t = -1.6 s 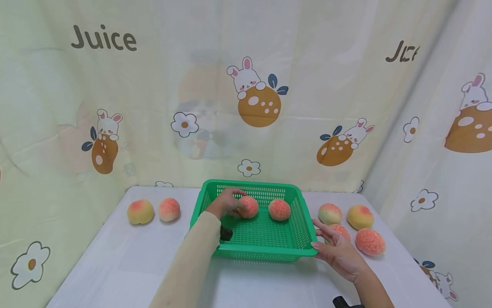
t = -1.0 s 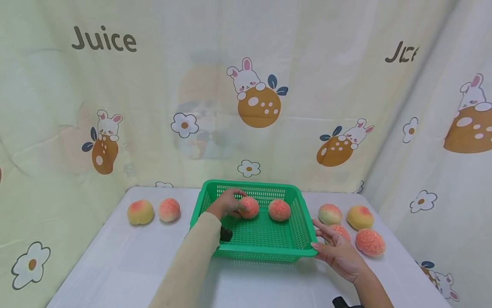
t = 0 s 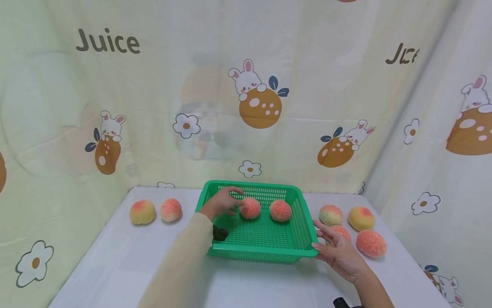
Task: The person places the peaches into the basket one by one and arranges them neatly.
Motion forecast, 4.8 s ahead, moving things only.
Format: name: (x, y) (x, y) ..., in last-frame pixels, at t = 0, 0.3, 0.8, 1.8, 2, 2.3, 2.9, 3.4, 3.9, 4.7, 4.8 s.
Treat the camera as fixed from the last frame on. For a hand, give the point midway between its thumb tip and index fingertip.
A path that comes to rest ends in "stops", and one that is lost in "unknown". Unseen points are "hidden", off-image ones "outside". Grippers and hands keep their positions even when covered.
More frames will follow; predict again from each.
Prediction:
left hand: (253, 198) (251, 193) (249, 191) (225, 197) (219, 200) (207, 204) (176, 206) (156, 205) (149, 205) (153, 203) (153, 202)

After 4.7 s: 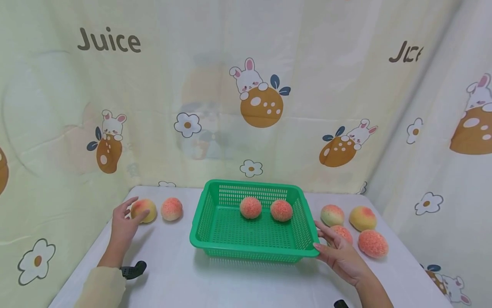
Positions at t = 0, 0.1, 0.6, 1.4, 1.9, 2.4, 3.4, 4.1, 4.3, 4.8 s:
yellow peach with red blush: (144, 211) (144, 211) (144, 210) (144, 210) (144, 211) (144, 211) (145, 209) (148, 206) (149, 205) (157, 199)
left hand: (154, 202) (154, 201) (156, 201) (158, 202) (158, 203) (158, 203) (160, 200) (162, 197) (163, 195) (171, 190)

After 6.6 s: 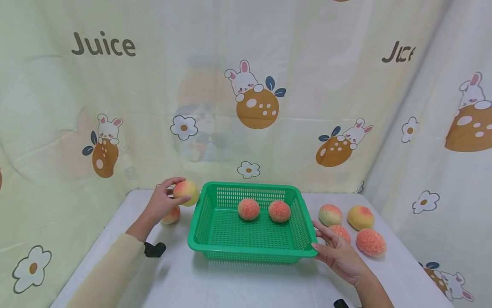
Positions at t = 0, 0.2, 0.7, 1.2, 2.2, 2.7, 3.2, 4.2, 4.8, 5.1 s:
yellow peach with red blush: (186, 192) (187, 193) (192, 192) (198, 190) (211, 188) (216, 192) (219, 197) (223, 203) (221, 207) (222, 210)
left hand: (199, 186) (200, 186) (205, 185) (210, 183) (224, 183) (230, 189) (232, 195) (236, 203) stops

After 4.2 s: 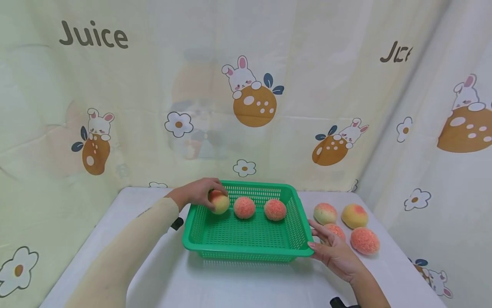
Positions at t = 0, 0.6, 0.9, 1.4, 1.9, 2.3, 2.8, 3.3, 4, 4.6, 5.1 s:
left hand: (232, 202) (230, 206) (229, 204) (223, 199) (214, 199) (200, 202) (185, 207) (172, 206) (172, 205) (173, 203) (175, 202)

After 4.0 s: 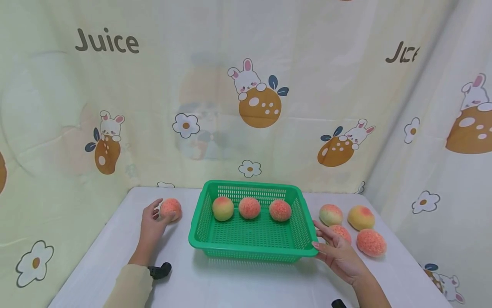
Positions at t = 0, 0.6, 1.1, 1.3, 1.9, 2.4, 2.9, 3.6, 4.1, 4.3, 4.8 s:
pink peach: (171, 210) (170, 209) (171, 209) (171, 209) (171, 209) (171, 209) (172, 211) (171, 218) (171, 221) (171, 222) (172, 225)
left hand: (179, 204) (180, 202) (182, 201) (182, 201) (183, 203) (183, 204) (183, 206) (182, 213) (182, 215) stops

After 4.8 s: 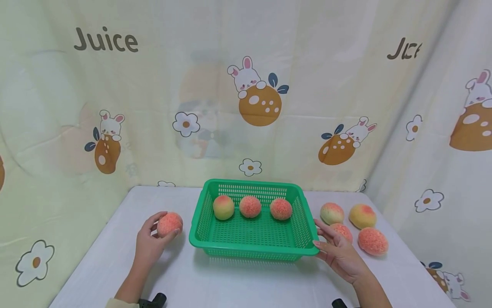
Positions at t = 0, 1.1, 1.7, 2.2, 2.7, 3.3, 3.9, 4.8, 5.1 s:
pink peach: (170, 225) (173, 222) (181, 221) (191, 218) (202, 217) (216, 215) (230, 212) (249, 211) (255, 212)
left hand: (183, 218) (187, 214) (195, 213) (206, 210) (215, 208) (230, 206) (242, 204) (262, 203) (267, 205)

